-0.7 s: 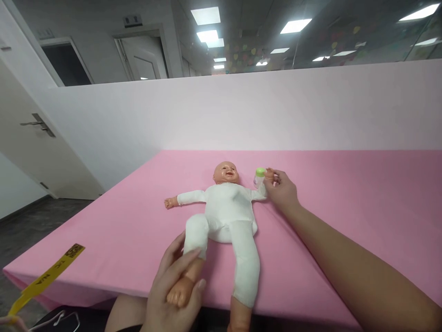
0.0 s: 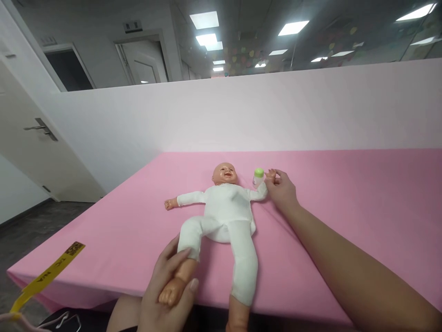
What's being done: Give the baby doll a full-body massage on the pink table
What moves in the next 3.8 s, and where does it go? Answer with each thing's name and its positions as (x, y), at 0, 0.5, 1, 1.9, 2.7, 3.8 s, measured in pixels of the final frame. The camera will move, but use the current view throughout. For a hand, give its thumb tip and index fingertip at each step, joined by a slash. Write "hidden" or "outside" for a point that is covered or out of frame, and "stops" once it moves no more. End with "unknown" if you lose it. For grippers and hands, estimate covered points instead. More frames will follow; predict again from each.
left hand: (193, 276)/(190, 252) (213, 220)/(209, 205) (219, 226)/(213, 207) (206, 312)/(203, 277) (217, 216)/(214, 200) (204, 300)/(201, 269)
right hand: (268, 180)/(274, 172) (240, 199)/(231, 195) (241, 199)/(232, 194) (272, 186)/(282, 178) (238, 203)/(229, 205) (269, 185)/(276, 181)

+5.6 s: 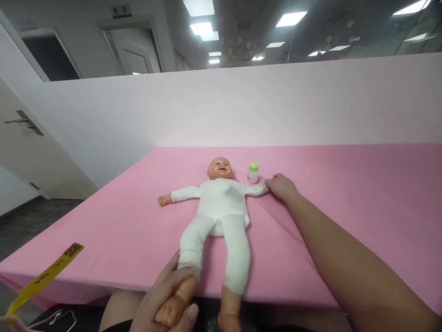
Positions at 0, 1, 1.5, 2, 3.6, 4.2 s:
left hand: (193, 298)/(191, 269) (216, 209)/(211, 192) (200, 299)/(196, 259) (182, 300)/(187, 268) (185, 185)/(181, 183) (219, 193)/(225, 187)
right hand: (267, 182)/(273, 179) (232, 198)/(225, 196) (267, 175)/(273, 164) (273, 179)/(275, 171) (243, 302)/(244, 276) (230, 217)/(229, 200)

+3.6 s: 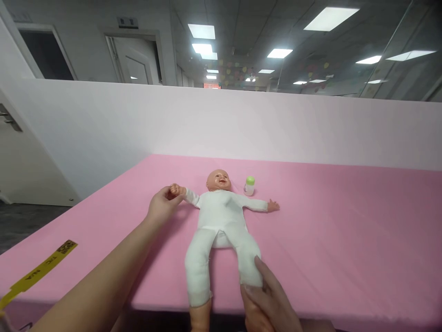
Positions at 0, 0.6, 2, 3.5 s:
left hand: (185, 195)/(180, 193) (218, 204)/(223, 199) (203, 188)/(202, 186) unknown
right hand: (245, 314)/(247, 286) (231, 228)/(230, 212) (238, 284)/(237, 259) (243, 319)/(236, 295)

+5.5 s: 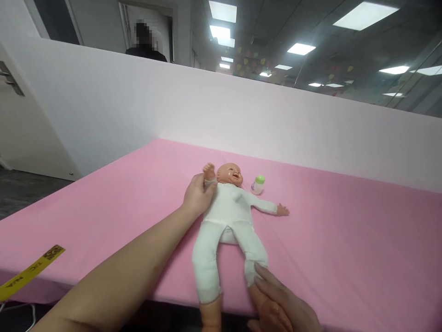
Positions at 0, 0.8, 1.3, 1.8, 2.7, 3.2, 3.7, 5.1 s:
left hand: (215, 183)/(211, 178) (226, 201)/(232, 190) (202, 178)/(201, 180) unknown
right hand: (255, 316)/(254, 278) (238, 240)/(237, 215) (255, 311)/(253, 275) (250, 314)/(249, 283) (235, 245)/(231, 221) (245, 324)/(247, 284) (250, 322)/(245, 285) (246, 325)/(243, 287)

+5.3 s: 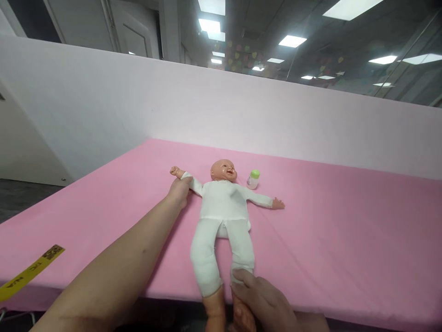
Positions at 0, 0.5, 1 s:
left hand: (193, 178)/(190, 177) (208, 187)/(211, 171) (219, 198)/(229, 188)
right hand: (238, 313)/(231, 287) (245, 282)/(243, 252) (236, 245)/(232, 225)

